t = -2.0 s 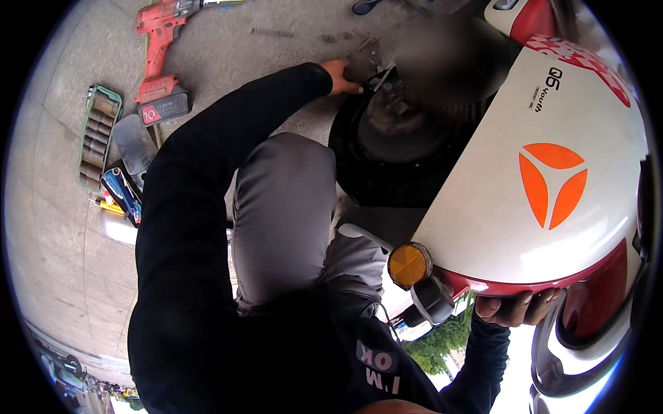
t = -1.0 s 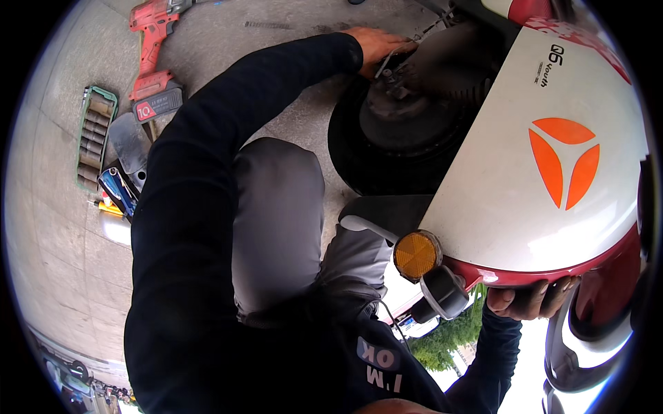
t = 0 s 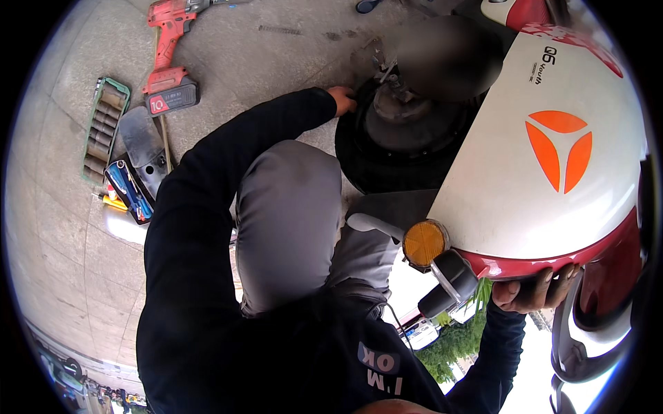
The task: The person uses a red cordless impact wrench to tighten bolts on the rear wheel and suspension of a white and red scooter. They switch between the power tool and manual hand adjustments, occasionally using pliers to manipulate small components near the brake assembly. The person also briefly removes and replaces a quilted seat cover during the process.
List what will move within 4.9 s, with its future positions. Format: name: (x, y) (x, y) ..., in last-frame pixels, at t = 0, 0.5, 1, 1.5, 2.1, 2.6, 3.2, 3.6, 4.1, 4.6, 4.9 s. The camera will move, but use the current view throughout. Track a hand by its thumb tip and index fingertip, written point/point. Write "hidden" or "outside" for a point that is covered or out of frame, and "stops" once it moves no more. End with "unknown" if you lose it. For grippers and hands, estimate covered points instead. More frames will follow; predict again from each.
red cordless impact wrench: (168, 50) (168, 50) (168, 50) (168, 50) (179, 19) (182, 90) (96, 278) (168, 313) (182, 290) (175, 282) (159, 268)
shiny chrome socket: outside outside outside outside outside (208, 45) (184, 107) (144, 63) hidden hidden hidden
dark steel long socket: hidden hidden hidden hidden (201, 213) (201, 213) (201, 213) (201, 213) (201, 213) (193, 205) (186, 197)
left hand: (350, 102)/(352, 90) (347, 97)/(360, 82) (377, 71)/(415, 52) (354, 116)/(351, 100) (192, 16)/(164, 23) (174, 35)/(166, 44) (92, 293)/(94, 285) (152, 316)/(156, 310) (172, 292)/(176, 287) (171, 286)/(170, 279) (162, 273)/(159, 266)
right hand: (520, 293)/(558, 269) (521, 288)/(556, 264) (517, 292)/(556, 269) (521, 291)/(557, 266) (521, 285)/(557, 260) (525, 283)/(558, 257) (169, 165)/(160, 144) (137, 87)/(146, 67) (144, 124)/(145, 111) (213, 211)/(196, 204) (215, 176)/(211, 155)

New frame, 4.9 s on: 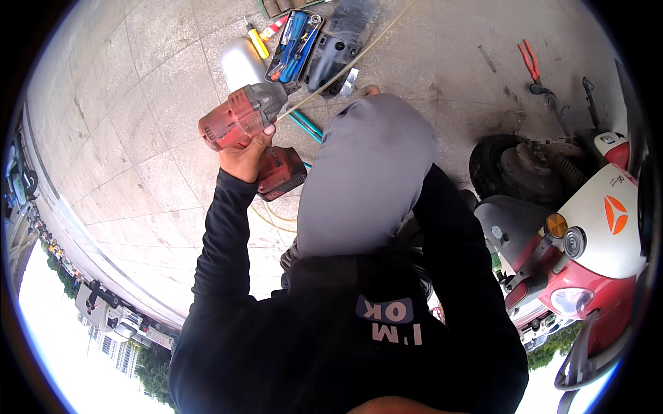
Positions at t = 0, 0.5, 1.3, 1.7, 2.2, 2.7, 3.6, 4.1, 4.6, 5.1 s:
red cordless impact wrench: (255, 129) (340, 47) (501, 56) (535, 92) (544, 101) (549, 104) (529, 89) stops
dark steel long socket: (382, 88) (469, 53) (537, 89) (546, 124) (550, 124) (552, 126) (547, 129) stops
left hand: (266, 131)/(265, 124) (368, 76)/(365, 60) (510, 72)/(503, 57) (527, 103)/(519, 83) (534, 108)/(524, 84) (537, 110)/(529, 85) (532, 110)/(525, 93) stops
right hand: (355, 107)/(363, 91) (463, 54)/(462, 47) (588, 257)/(611, 246) (589, 263)/(611, 248) (587, 268)/(611, 255) (585, 273)/(609, 258) (571, 259)/(597, 249) stops

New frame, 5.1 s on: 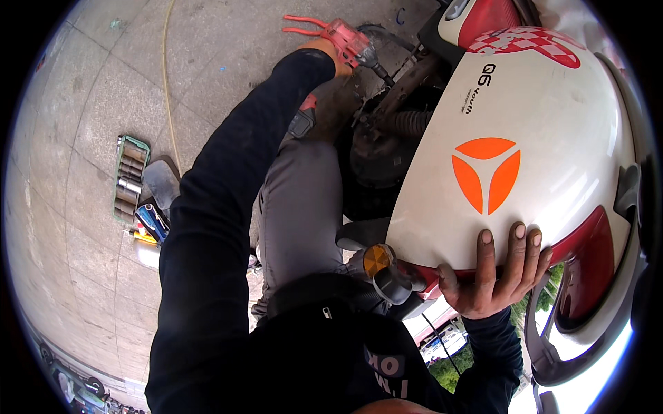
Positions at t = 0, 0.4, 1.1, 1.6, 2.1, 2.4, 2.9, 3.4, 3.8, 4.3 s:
red cordless impact wrench: (345, 46) (338, 48) (214, 167) (220, 199) (214, 216) stops
dark steel long socket: (384, 76) (383, 75) (255, 154) (259, 186) hidden hidden hidden hidden hidden hidden
left hand: (350, 72)/(333, 60) (349, 76)/(323, 65) (233, 176)/(221, 174) (210, 207)/(194, 205) unknown
right hand: (444, 267)/(488, 232) (450, 254)/(488, 223) (468, 260)/(494, 248) (466, 331)/(466, 321) (600, 243)/(601, 228) (538, 139)/(533, 126) (558, 142)/(555, 135) unknown

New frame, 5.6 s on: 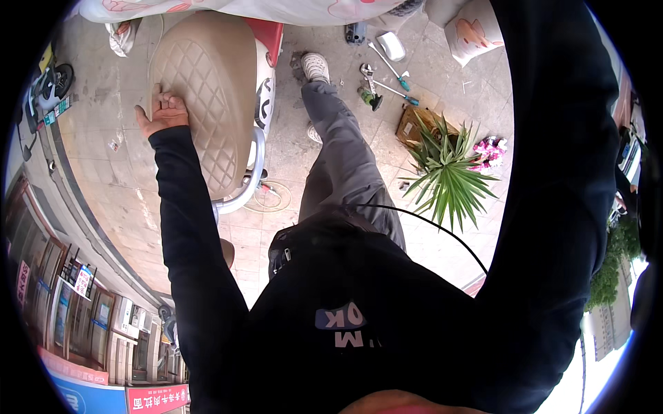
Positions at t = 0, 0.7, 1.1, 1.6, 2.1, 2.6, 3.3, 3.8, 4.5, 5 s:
white and pink quilted cover: (269, 10) outside hidden hidden hidden hidden hidden hidden hidden hidden
left hand: (135, 110)/(160, 84) (167, 191)/(178, 174) (237, 180)/(228, 178) (272, 219)/(262, 217) (320, 259)/(317, 250) (300, 282)/(306, 275) (197, 257)/(182, 252) (159, 259)/(147, 255) (155, 245)/(143, 242) (152, 240)/(142, 236)
right hand: (394, 24)/(384, 7) (467, 50)/(466, 37) (488, 32)/(488, 20) (423, 2)/outside (353, 151)/(352, 148) (353, 231)/(352, 221) (284, 84)/(284, 80) (267, 70)/(264, 69) (266, 119)/(262, 123) (267, 111)/(264, 116)

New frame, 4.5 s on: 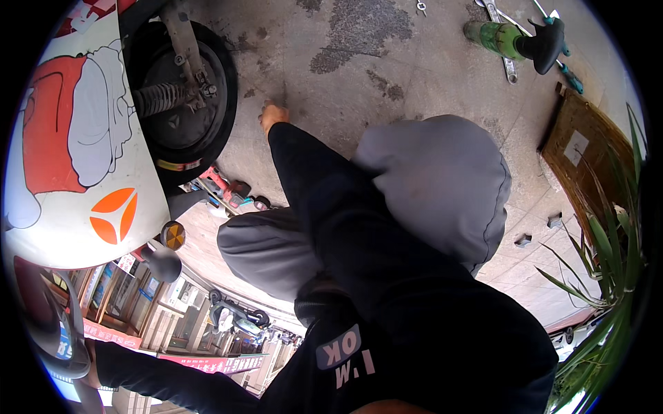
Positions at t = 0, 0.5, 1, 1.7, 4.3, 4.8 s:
right hand: (271, 98)/(268, 105) (263, 82)/(264, 91) (249, 48)/(252, 53) (373, 34)/(379, 18) unknown

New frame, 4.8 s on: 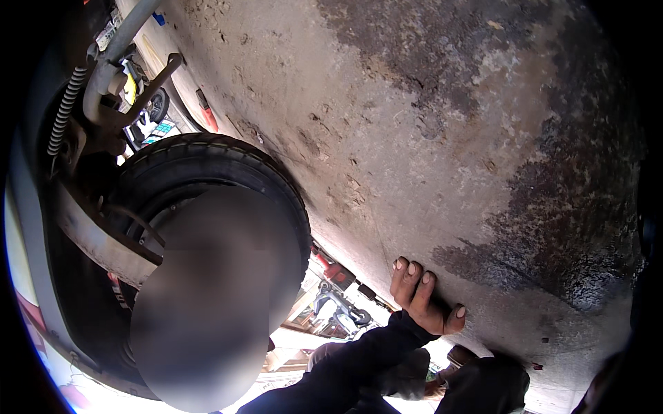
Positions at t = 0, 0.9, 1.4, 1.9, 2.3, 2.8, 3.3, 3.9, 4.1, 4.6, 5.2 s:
black scooter rear wheel: (207, 212) (224, 281) (224, 312) (226, 288) (231, 296) stops
left hand: (462, 307)/(430, 274) (311, 261)/(289, 242) (300, 296)/(287, 277) (279, 271)/(289, 239) (308, 296)/(335, 276) (266, 412)/(271, 398) (339, 399)/(344, 380) (359, 412)/(358, 396) outside/(359, 398) outside/(345, 408) outside/(344, 406)

